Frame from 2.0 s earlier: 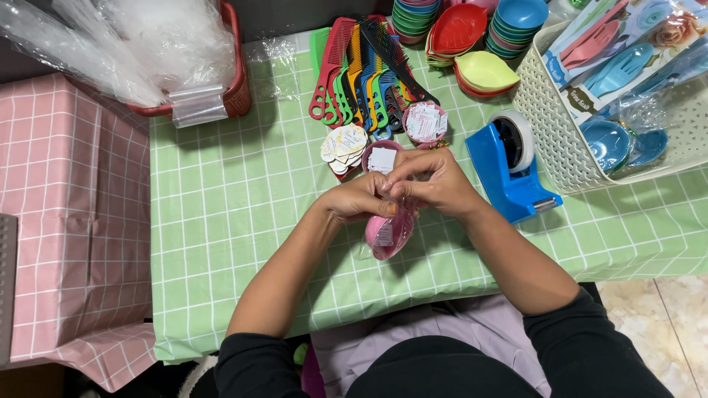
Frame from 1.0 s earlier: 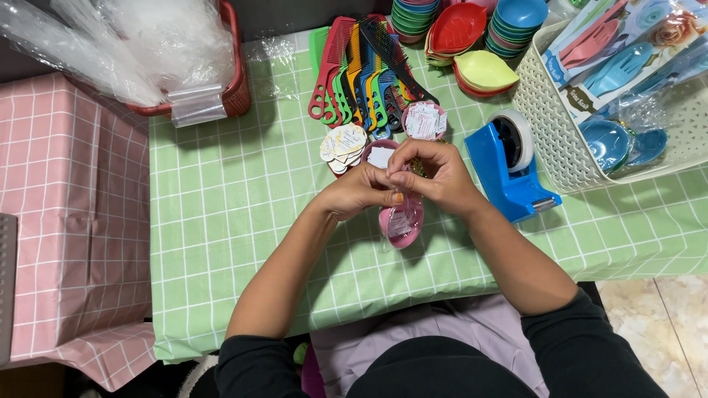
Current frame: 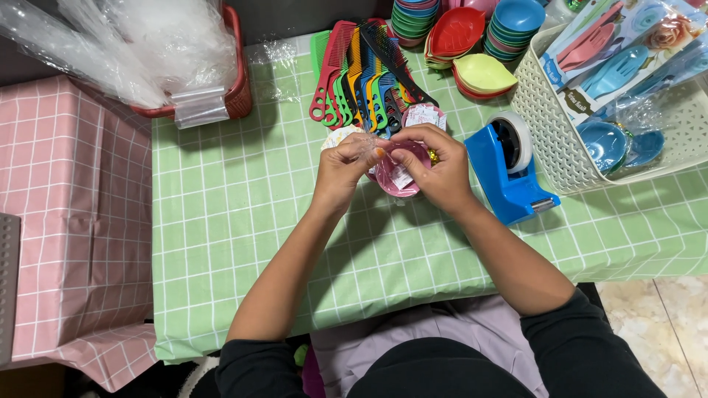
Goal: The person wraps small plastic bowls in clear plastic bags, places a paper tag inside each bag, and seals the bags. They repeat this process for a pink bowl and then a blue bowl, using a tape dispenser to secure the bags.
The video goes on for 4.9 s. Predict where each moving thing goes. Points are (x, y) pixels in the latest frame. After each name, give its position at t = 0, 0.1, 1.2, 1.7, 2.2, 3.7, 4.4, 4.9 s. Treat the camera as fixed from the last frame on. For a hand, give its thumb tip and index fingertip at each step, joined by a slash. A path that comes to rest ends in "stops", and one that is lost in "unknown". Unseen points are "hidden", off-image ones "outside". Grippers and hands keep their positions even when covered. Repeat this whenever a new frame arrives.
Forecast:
pink bowl in clear bag with tag: (399, 171) (398, 172) (392, 186) (393, 182) (392, 181) (388, 227) (384, 205) (370, 189)
left hand: (389, 152)/(387, 148) (385, 150)/(383, 148) (393, 157)/(386, 139) (386, 152)/(378, 138) (381, 150)/(375, 138) (385, 209)/(393, 203) (381, 183)/(383, 181) (367, 162)/(371, 159)
right hand: (391, 149)/(394, 137) (391, 149)/(392, 140) (388, 159)/(389, 153) (392, 152)/(394, 150) (389, 152)/(390, 155) (379, 198)/(386, 190) (414, 136)/(417, 131) (426, 174)/(423, 162)

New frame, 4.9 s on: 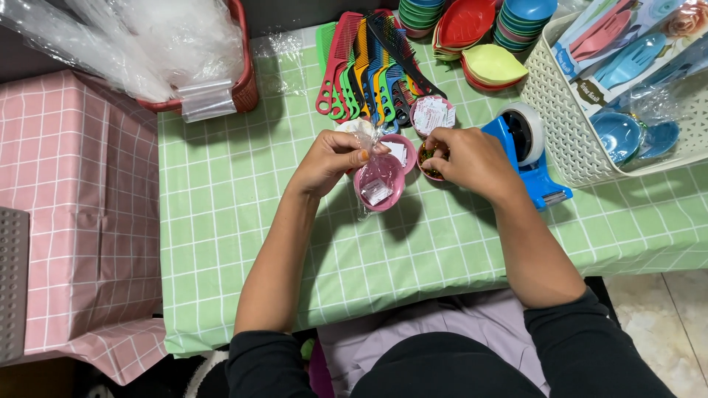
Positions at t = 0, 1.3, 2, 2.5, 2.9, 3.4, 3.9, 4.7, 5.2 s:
pink bowl in clear bag with tag: (378, 181) (405, 180) (405, 183) (404, 182) (400, 186) (394, 201) (394, 171) stops
gold twist tie: hidden (403, 147) (398, 150) (400, 149) (398, 156) (393, 170) (397, 145) stops
left hand: (376, 154)/(380, 150) (398, 157)/(404, 147) (398, 153)/(400, 148) (398, 150)/(400, 138) (395, 154)/(394, 140) (399, 175)/(393, 147) (394, 142)/(395, 134) (398, 151)/(394, 130) (392, 152)/(393, 139)
right hand: (434, 166)/(431, 154) (417, 141)/(408, 152) (406, 151)/(399, 156) (411, 143)/(403, 153) (397, 159)/(409, 130) (395, 183)/(388, 160) (399, 146)/(404, 140) (402, 137)/(402, 137) (398, 137)/(401, 139)

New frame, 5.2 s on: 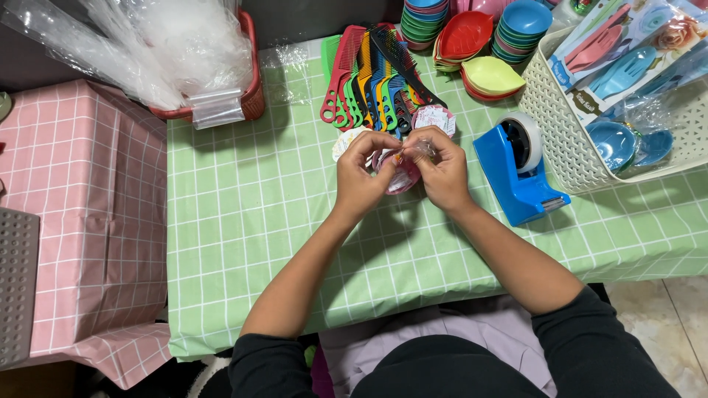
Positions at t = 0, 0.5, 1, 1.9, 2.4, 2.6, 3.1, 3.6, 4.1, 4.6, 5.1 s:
pink bowl in clear bag with tag: (400, 175) (404, 175) (404, 176) (405, 188) (404, 193) (413, 184) (413, 179) (407, 179) (411, 187) (414, 188) (404, 178)
left hand: (395, 159)/(395, 146) (396, 154)/(398, 154) (389, 149)/(394, 149) (402, 161)/(405, 154) (400, 159)/(403, 154) (399, 158)/(409, 155) (416, 169)/(415, 143) (410, 158)/(402, 155) (415, 169)/(417, 163) (416, 168)/(417, 162) (397, 149)/(401, 141)
right hand: (401, 144)/(404, 146) (401, 147)/(404, 146) (396, 149)/(399, 150) (402, 154)/(407, 151) (400, 156)/(404, 152) (408, 150)/(412, 147) (413, 145)/(419, 134) (410, 144)/(411, 135) (419, 145)/(415, 149) (424, 137)/(420, 142) (404, 152)/(407, 135)

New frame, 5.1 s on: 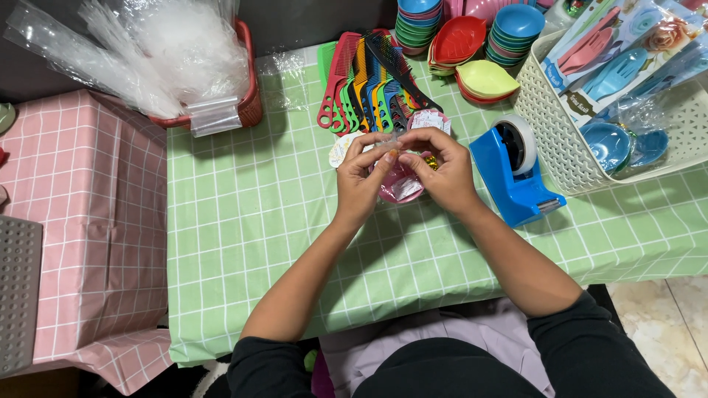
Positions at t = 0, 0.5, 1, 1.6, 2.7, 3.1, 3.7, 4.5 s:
pink bowl in clear bag with tag: (400, 180) (401, 182) (405, 184) (404, 182) (599, 145) (608, 150) stops
left hand: (393, 152)/(397, 144) (385, 148)/(387, 135) (376, 145)/(369, 132) (370, 151)/(352, 131) (381, 163)/(379, 141) (386, 161)/(381, 138) (355, 149)/(345, 125) (162, 110)/(170, 95)
right hand: (400, 155)/(402, 137) (394, 157)/(404, 151) (399, 156)/(412, 150) (408, 158)/(393, 147) (599, 149)/(606, 130) (561, 193)/(554, 187) (506, 207)/(506, 188) (502, 197)/(505, 179)

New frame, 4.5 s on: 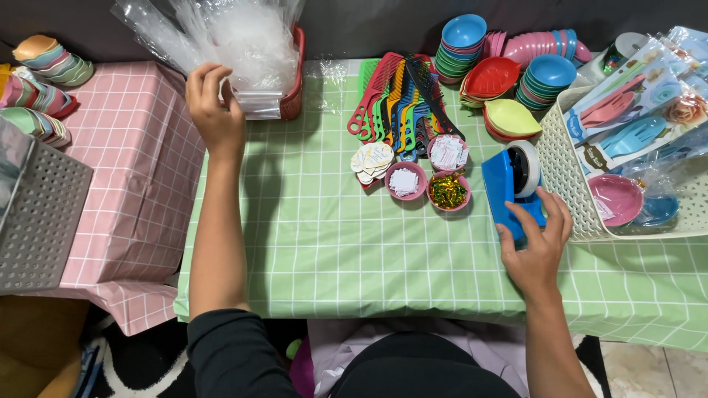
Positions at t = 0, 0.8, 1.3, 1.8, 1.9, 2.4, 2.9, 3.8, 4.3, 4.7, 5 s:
clear plastic bag: hidden hidden (217, 38) (438, 175) (451, 184) (413, 209) (412, 224) (425, 236) (423, 239) (432, 234) (435, 240)
left hand: (220, 85)/(230, 73) (235, 68)/(247, 64) (192, 25)/(202, 13) (408, 197)/(406, 215) (425, 208)/(419, 224) (412, 176)/(396, 143) (409, 188)/(403, 183) (419, 208)/(410, 215) (411, 209)/(411, 204) stops
right hand: (502, 221)/(508, 206) (524, 223)/(521, 221) (527, 224)/(525, 222) (508, 232)/(453, 190) (477, 196)/(453, 163) (419, 184)/(415, 167) (423, 185)/(420, 175) (420, 195)/(423, 212) (424, 195)/(426, 206) (461, 164)/(461, 151) (540, 72)/(540, 75)

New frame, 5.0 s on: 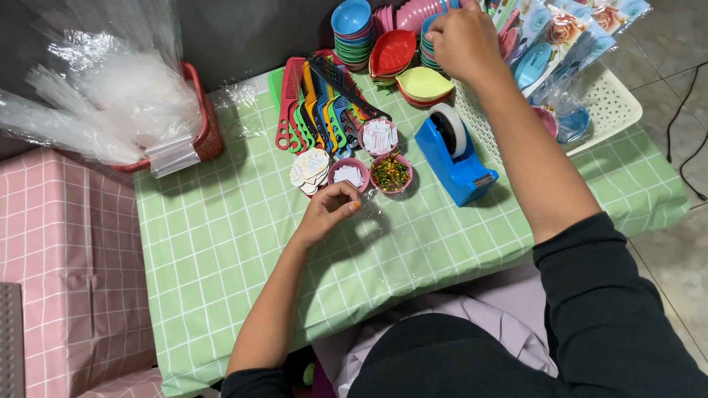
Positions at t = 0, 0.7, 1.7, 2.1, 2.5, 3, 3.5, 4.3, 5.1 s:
clear plastic bag: (392, 227) (384, 226) (370, 223) (358, 220) (345, 219) (329, 213) (319, 205) (347, 218) (356, 218)
small blue plastic bowl: (433, 28) (425, 13) (347, 156) (346, 161) (341, 164) (310, 150) (299, 144) (340, 162) (350, 166)
small white paper tag: hidden hidden hidden hidden hidden hidden hidden (365, 119) (343, 166)
left hand: (358, 203)/(358, 204) (348, 195)/(351, 194) (344, 187)/(348, 187) (337, 183)/(336, 180) (325, 178)/(313, 161) (294, 169)/(286, 142) (282, 165)/(276, 144) (326, 178)/(318, 150) (342, 184)/(333, 154)
right hand: (430, 34)/(432, 37) (434, 21)/(437, 16) (360, 183)/(357, 162) (356, 185)/(363, 170) (353, 184)/(356, 178) (355, 132)/(351, 123) (352, 177)/(349, 172) (368, 125)/(362, 123) (350, 154)/(342, 160)

